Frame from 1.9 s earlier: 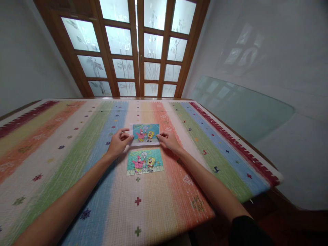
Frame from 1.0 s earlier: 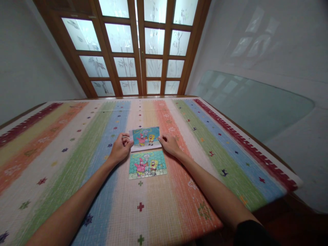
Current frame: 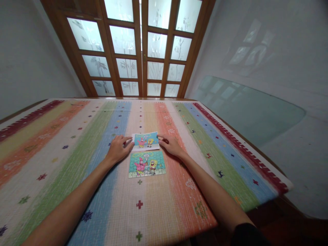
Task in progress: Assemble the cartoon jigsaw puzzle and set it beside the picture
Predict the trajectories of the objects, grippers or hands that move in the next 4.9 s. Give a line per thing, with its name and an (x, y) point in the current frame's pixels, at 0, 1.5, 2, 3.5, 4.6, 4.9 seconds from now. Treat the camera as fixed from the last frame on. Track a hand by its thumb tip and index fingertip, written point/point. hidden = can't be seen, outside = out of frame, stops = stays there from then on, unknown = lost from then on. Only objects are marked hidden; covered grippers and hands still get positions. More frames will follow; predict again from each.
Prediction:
left hand: (133, 142)/(133, 140) (133, 170)/(135, 153) (136, 169)/(139, 156) (129, 174)/(132, 153) (132, 175)/(135, 152) (132, 174)/(134, 153)
right hand: (160, 141)/(156, 136) (160, 170)/(158, 152) (160, 161)/(157, 151) (163, 177)/(160, 152) stops

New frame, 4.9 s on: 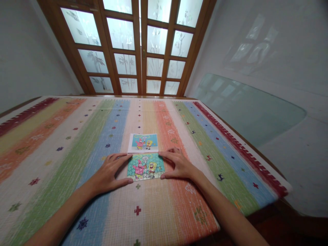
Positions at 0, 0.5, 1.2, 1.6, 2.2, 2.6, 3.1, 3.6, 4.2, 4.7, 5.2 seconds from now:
left hand: (130, 178)/(133, 155) (129, 179)/(131, 156) (130, 178)/(132, 156) (130, 179)/(132, 155) (129, 179)/(131, 156) (132, 179)/(137, 160) (133, 181)/(141, 167) (133, 181)/(141, 167) (131, 180)/(139, 167) (135, 178)/(141, 159) (129, 172)/(133, 153)
right hand: (161, 181)/(158, 155) (163, 180)/(159, 155) (163, 180)/(159, 154) (162, 180)/(159, 155) (163, 180)/(159, 155) (161, 178)/(156, 159) (161, 177)/(156, 163) (160, 177)/(155, 161) (161, 177)/(156, 161) (158, 175)/(156, 155) (158, 171)/(155, 152)

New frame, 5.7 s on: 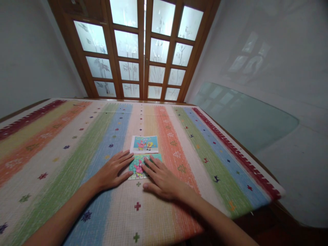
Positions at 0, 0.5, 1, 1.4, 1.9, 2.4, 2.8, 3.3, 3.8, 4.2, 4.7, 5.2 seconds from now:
assembled cartoon jigsaw puzzle: (145, 167) (145, 167) (145, 167) (145, 167) (145, 167) (146, 166) (153, 168) (179, 158) (182, 145) (182, 143) (182, 144) (178, 145)
right hand: (143, 188)/(141, 166) (136, 192)/(136, 167) (134, 197)/(135, 169) unknown

